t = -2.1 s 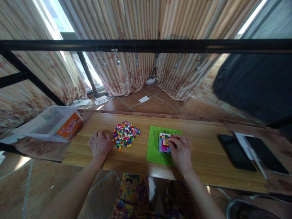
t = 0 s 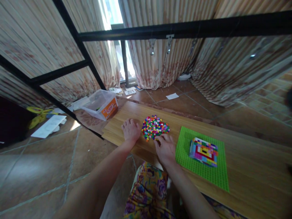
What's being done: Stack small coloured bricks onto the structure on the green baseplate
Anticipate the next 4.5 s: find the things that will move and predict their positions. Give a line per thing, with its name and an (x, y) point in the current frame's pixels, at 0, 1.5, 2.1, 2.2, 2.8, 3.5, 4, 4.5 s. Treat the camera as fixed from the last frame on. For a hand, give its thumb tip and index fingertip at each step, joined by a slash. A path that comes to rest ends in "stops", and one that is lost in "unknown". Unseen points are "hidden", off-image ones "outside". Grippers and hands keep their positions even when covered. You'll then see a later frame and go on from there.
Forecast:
small yellow brick: (155, 140) hidden (169, 142) (174, 145) (203, 147) (206, 150) hidden hidden
right hand: (156, 140)/(154, 140) (165, 140)/(161, 137) (170, 144)/(167, 143) (177, 148)/(172, 145) (208, 150)/(202, 147) (209, 151)/(207, 151) (215, 151)/(213, 150) (210, 148)/(210, 145)

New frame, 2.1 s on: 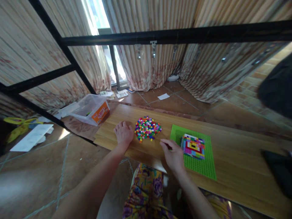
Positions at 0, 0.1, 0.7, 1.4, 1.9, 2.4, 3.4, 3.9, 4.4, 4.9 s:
small yellow brick: (161, 141) (166, 144) (192, 143) (195, 145) hidden hidden hidden hidden hidden hidden
right hand: (162, 142)/(159, 142) (168, 146)/(164, 144) (196, 145)/(191, 143) (197, 146)/(195, 146) (202, 145)/(201, 144) (198, 142)/(198, 140) (196, 143)/(196, 141) (192, 146)/(187, 143) (150, 140)/(149, 140) (157, 147)/(153, 145)

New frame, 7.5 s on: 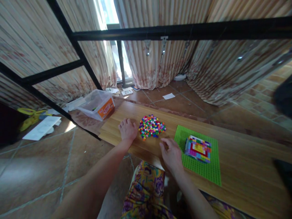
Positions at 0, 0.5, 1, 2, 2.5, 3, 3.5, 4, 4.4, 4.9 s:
small blue brick: (155, 136) (155, 137) (184, 149) (206, 150) (205, 149) hidden hidden hidden hidden hidden
right hand: (162, 143)/(160, 141) (153, 137)/(155, 136) (182, 152)/(182, 148) (208, 152)/(204, 149) (206, 150)/(205, 148) unknown

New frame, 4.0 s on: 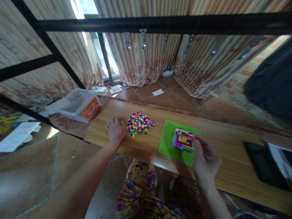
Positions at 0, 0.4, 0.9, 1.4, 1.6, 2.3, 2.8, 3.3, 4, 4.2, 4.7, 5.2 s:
small teal brick: hidden hidden hidden hidden hidden hidden hidden (185, 145) (191, 140) (191, 140) hidden hidden
right hand: (193, 142)/(191, 137) (147, 136)/(145, 134) (145, 133)/(143, 133) (138, 135)/(136, 134) (139, 134)/(138, 135) (137, 134)/(135, 135) (138, 136)/(136, 136) (186, 146)/(183, 142) (195, 141)/(190, 140) (194, 141)/(189, 140) (191, 141)/(192, 139) (192, 136)/(191, 131)

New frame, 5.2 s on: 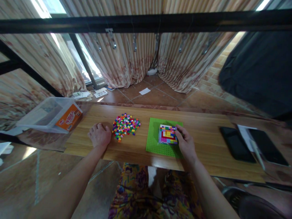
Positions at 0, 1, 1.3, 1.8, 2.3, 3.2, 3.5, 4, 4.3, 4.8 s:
small red brick: hidden hidden hidden (126, 138) (119, 137) (106, 135) stops
small blue-green brick: hidden hidden hidden hidden (118, 136) (152, 134) (164, 131) hidden hidden hidden
left hand: (106, 127)/(101, 125) (104, 132)/(105, 129) (119, 143)/(117, 139) (127, 141)/(127, 132) (118, 138)/(120, 134) (149, 136)/(153, 133) (162, 134)/(165, 130) (164, 134)/(166, 128) (161, 132)/(165, 127) (163, 129)/(157, 122)
right hand: (176, 131)/(175, 126) (195, 134)/(192, 131) (190, 138)/(187, 134) (190, 138)/(187, 137) (189, 138)/(186, 137) (190, 136)/(186, 135) stops

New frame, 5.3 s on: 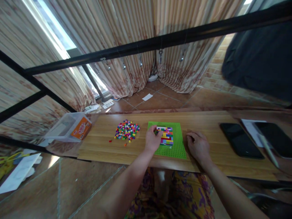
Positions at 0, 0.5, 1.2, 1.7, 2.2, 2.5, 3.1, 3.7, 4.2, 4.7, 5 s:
small pale brick: hidden (122, 139) (125, 136) (158, 132) (160, 132) hidden hidden hidden hidden hidden hidden
left hand: (161, 131)/(158, 126) (127, 141)/(127, 138) (125, 140)/(129, 135) (157, 135)/(160, 135) (159, 135)/(161, 137) (160, 136)/(161, 137) (153, 140)/(156, 135) (125, 148)/(125, 146) (127, 141)/(127, 137) (141, 133)/(140, 127) (135, 135)/(137, 130)

